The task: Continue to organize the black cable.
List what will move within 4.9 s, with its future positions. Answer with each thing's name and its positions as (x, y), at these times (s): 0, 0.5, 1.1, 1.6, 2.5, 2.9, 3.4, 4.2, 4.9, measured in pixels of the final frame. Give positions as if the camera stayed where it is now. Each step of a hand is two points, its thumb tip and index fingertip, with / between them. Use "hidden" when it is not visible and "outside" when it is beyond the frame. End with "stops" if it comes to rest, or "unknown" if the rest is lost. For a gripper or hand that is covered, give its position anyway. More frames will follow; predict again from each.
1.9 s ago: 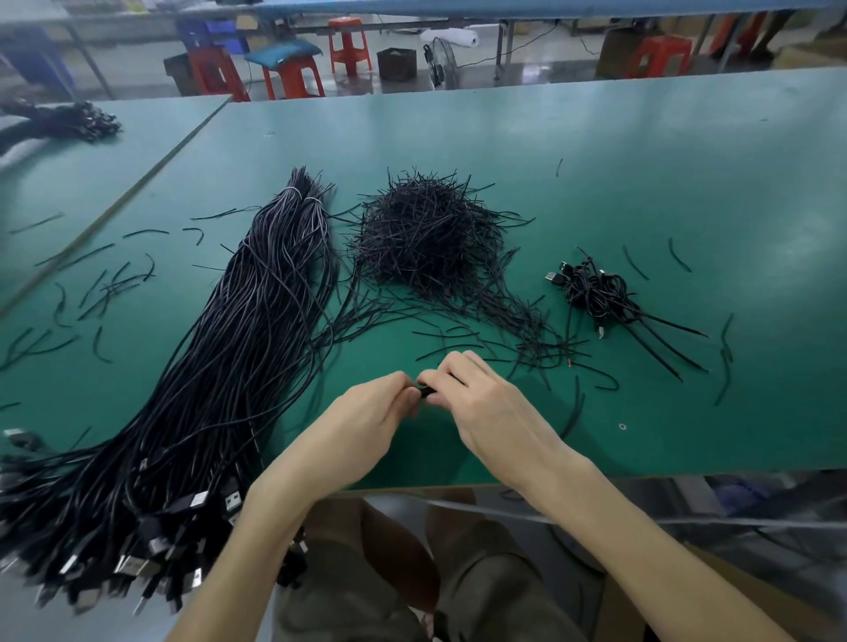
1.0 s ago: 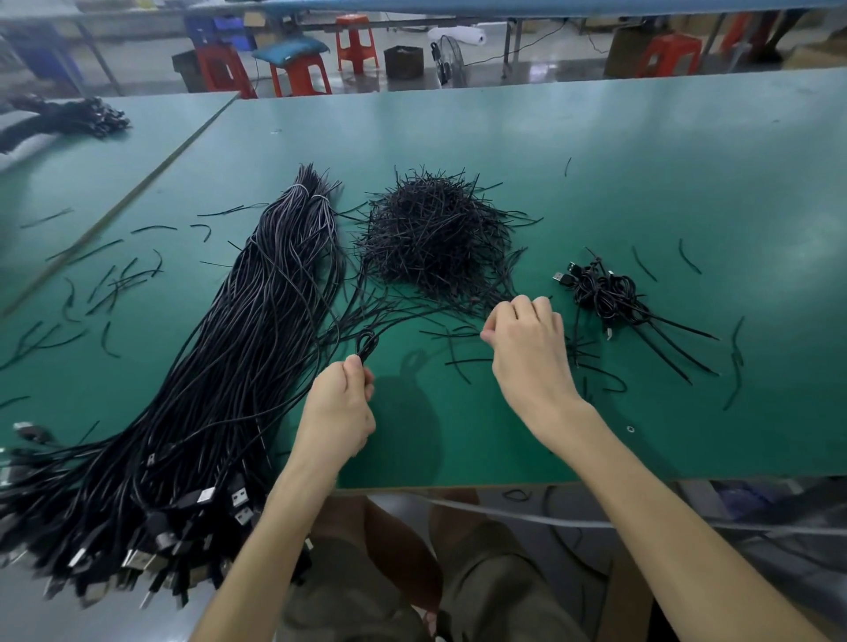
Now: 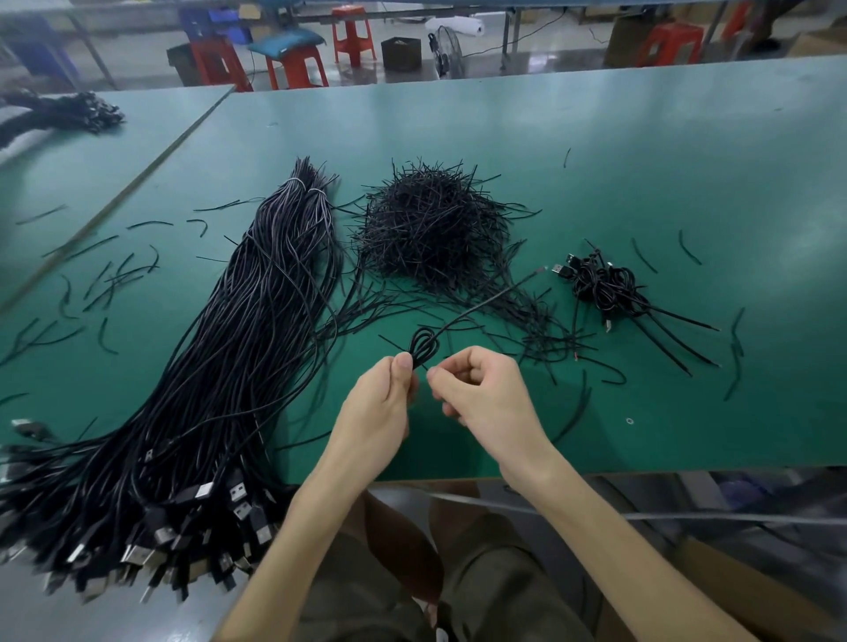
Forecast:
black USB cable: (420, 352) (421, 362) (411, 364) (422, 367) (409, 375) (419, 381) (411, 372) (414, 361) (421, 377)
black twist tie: (408, 353) (416, 376) (416, 375) (433, 373) (421, 372) (449, 376) (428, 364) (434, 372) (437, 376)
left hand: (403, 350)/(407, 396) (412, 355)/(405, 404) (400, 360)/(394, 400) (407, 348)/(425, 398) (418, 358)/(421, 363) (431, 400)/(453, 389) (391, 357)/(419, 367) (434, 386)/(446, 353) (403, 369)/(431, 379)
right hand: (430, 372)/(434, 379) (415, 394)/(414, 331) (421, 382)/(424, 381) (436, 375)/(440, 385) (425, 376)/(439, 394) (453, 374)/(453, 389) (438, 360)/(440, 375) (437, 371)/(456, 389) (441, 372)/(454, 388)

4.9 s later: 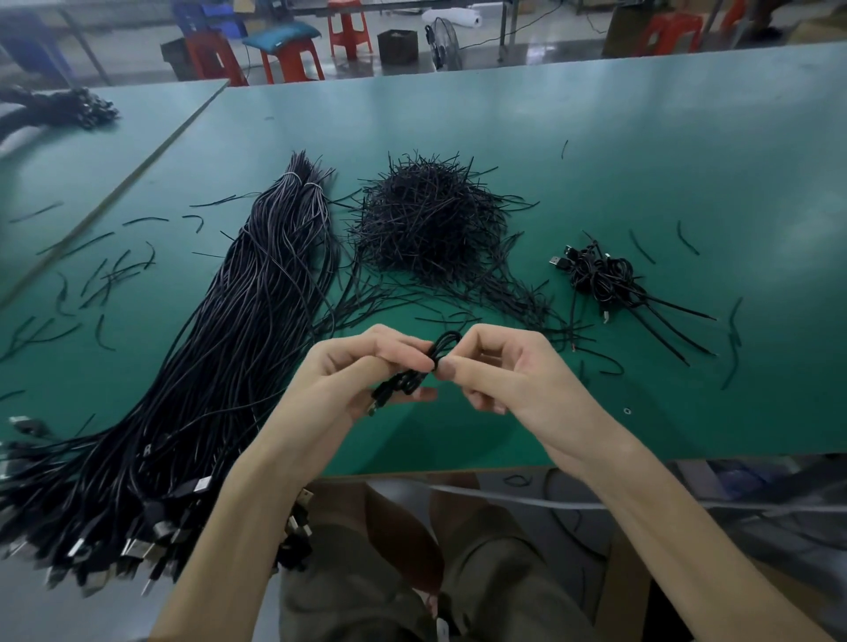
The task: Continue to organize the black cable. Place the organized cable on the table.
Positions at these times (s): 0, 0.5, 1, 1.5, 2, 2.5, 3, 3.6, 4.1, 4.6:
black USB cable: (418, 369) (410, 377) (424, 366) (422, 361) (420, 370) (418, 345) (422, 305) (576, 279) stops
black USB cable: hidden hidden hidden hidden hidden hidden hidden (303, 341) (347, 325) (488, 356)
black twist tie: (434, 368) (421, 375) (436, 369) (431, 360) (431, 366) (438, 352) (433, 318) hidden hidden hidden
left hand: (400, 361)/(428, 370) (421, 364)/(444, 381) (420, 357)/(429, 370) (406, 348)/(410, 349) (427, 367)/(439, 367) (427, 355)/(438, 340) (425, 304)/(422, 319) (322, 349)/(302, 337) (362, 330)/(368, 329) (449, 373)/(438, 385)
right hand: (439, 364)/(451, 379) (427, 375)/(435, 389) (435, 365)/(451, 388) (436, 359)/(444, 380) (433, 366)/(448, 388) (442, 357)/(457, 380) (438, 334)/(438, 318) (573, 305)/(591, 282) (462, 314)/(454, 319) (488, 306)/(477, 313)

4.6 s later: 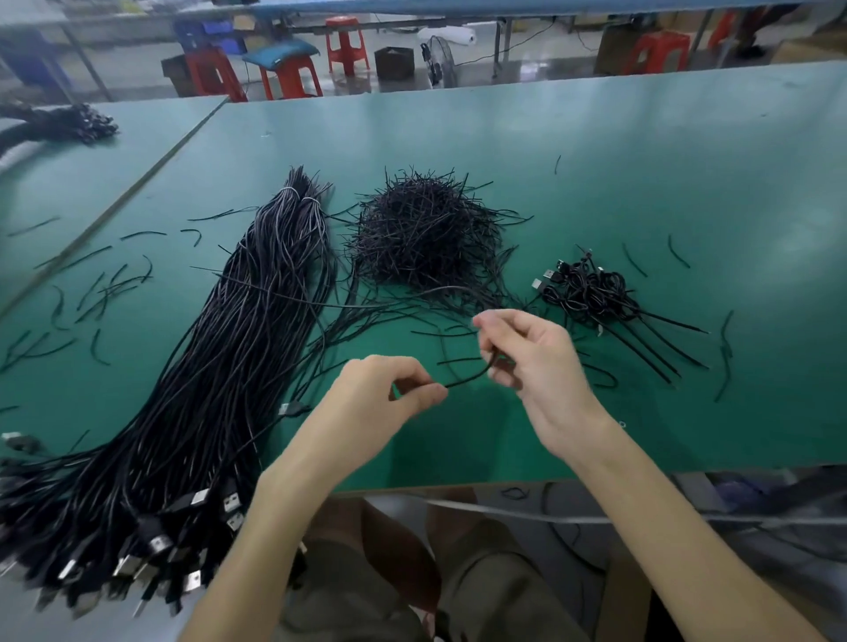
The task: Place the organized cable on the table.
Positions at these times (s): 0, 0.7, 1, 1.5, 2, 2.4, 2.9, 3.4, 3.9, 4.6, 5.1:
black USB cable: (484, 371) (490, 400) (442, 391) (417, 411) (436, 361) (387, 396) (392, 367) (430, 374) (389, 370) (403, 373) (426, 370)
left hand: (446, 388)/(435, 401) (344, 320)/(366, 305) (349, 303)/(370, 314) (359, 332)/(376, 386) (431, 370)/(453, 369) (328, 309)/(327, 360) (365, 333)/(410, 326) (435, 382)/(436, 435) (366, 332)/(407, 325) (399, 341)/(420, 375) (419, 359)/(437, 395)
right hand: (484, 321)/(474, 328) (506, 377)/(535, 315) (432, 395)/(426, 368) (435, 398)/(487, 425) (447, 341)/(456, 391) (431, 366)/(478, 411) (406, 361)/(403, 386) (430, 362)/(461, 366) (404, 367)/(413, 371) (408, 394)/(395, 355) (430, 390)/(410, 340)

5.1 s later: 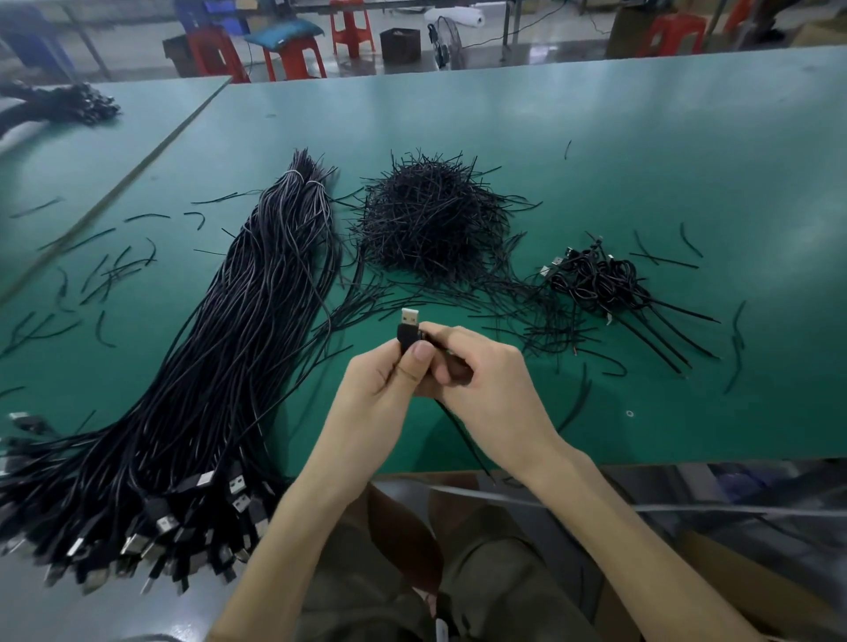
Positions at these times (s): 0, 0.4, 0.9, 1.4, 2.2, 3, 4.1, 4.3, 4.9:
black USB cable: (431, 355) (440, 353) (434, 361) (412, 376) (429, 370) (369, 325) (426, 336) (428, 335) (433, 339)
left hand: (425, 343)/(443, 380) (441, 336)/(461, 373) (448, 359)/(440, 367) (436, 378)/(412, 368) (415, 365)/(406, 378) (359, 332)/(368, 363) (411, 339)/(414, 376) (412, 335)/(416, 372) (417, 335)/(413, 382)
right hand: (435, 375)/(415, 325) (426, 372)/(419, 321) (434, 373)/(417, 338) (449, 383)/(423, 364) (447, 371)/(444, 366) (480, 328)/(495, 312) (428, 351)/(434, 357) (430, 350)/(453, 346) (425, 363)/(441, 312)

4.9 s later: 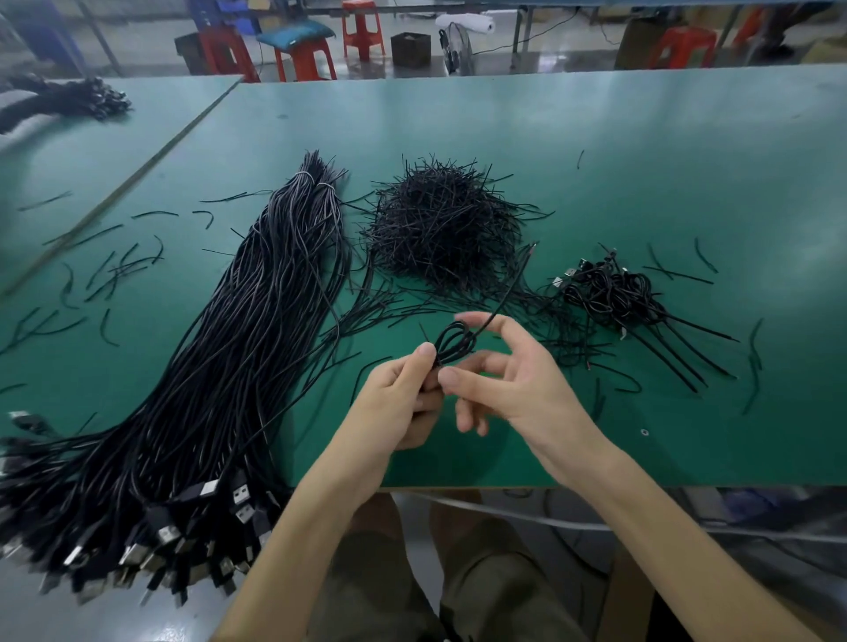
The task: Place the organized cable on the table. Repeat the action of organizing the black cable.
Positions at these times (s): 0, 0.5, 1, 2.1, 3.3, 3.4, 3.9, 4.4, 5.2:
black USB cable: (447, 351) (452, 373) (444, 367) (424, 384) (421, 332) (433, 353) (435, 334) (427, 333) (427, 343)
black twist tie: (431, 352) (443, 385) (453, 371) (442, 381) hidden hidden (450, 342) (438, 345) (440, 338)
left hand: (430, 345)/(426, 394) (435, 359)/(423, 405) (433, 359)/(446, 407) (404, 339)/(442, 351) (434, 310)/(421, 370) (434, 312)/(436, 349) (440, 348)/(443, 295) (429, 329)/(414, 358) (419, 363)/(440, 298)
right hand: (439, 375)/(456, 323) (442, 389)/(452, 378) (468, 370)/(467, 383) (455, 381)/(459, 390) (468, 336)/(460, 358) (473, 343)/(468, 362) (464, 346)/(466, 352) (450, 341)/(456, 352) (456, 333)/(460, 348)

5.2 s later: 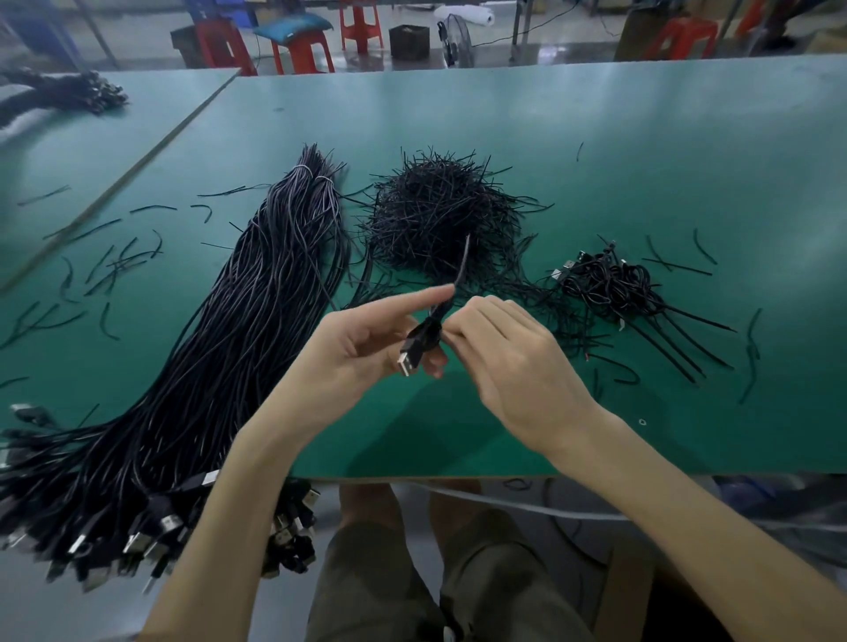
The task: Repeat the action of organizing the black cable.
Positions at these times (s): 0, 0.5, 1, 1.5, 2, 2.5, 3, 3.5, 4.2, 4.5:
black USB cable: (429, 331) (437, 311) (424, 306) (447, 333) (607, 283) (612, 281) stops
black USB cable: hidden hidden hidden hidden hidden hidden (297, 312) (461, 335) (457, 353) (458, 355)
left hand: (420, 352)/(441, 288) (427, 320)/(440, 313) (427, 295)/(422, 333) (435, 316)/(441, 334) (299, 335)/(274, 322) (282, 340)/(247, 325) (306, 315)/(300, 330) (437, 339)/(426, 356) (311, 272)/(348, 289) (310, 276)/(352, 266)
right hand: (457, 322)/(461, 338) (452, 321)/(451, 326) (450, 310)/(460, 331) (437, 354)/(451, 330) (599, 300)/(619, 276) (591, 309)/(626, 267) (493, 360)/(492, 330) (496, 334)/(481, 332) (517, 387)/(500, 381) (516, 379)/(500, 385)

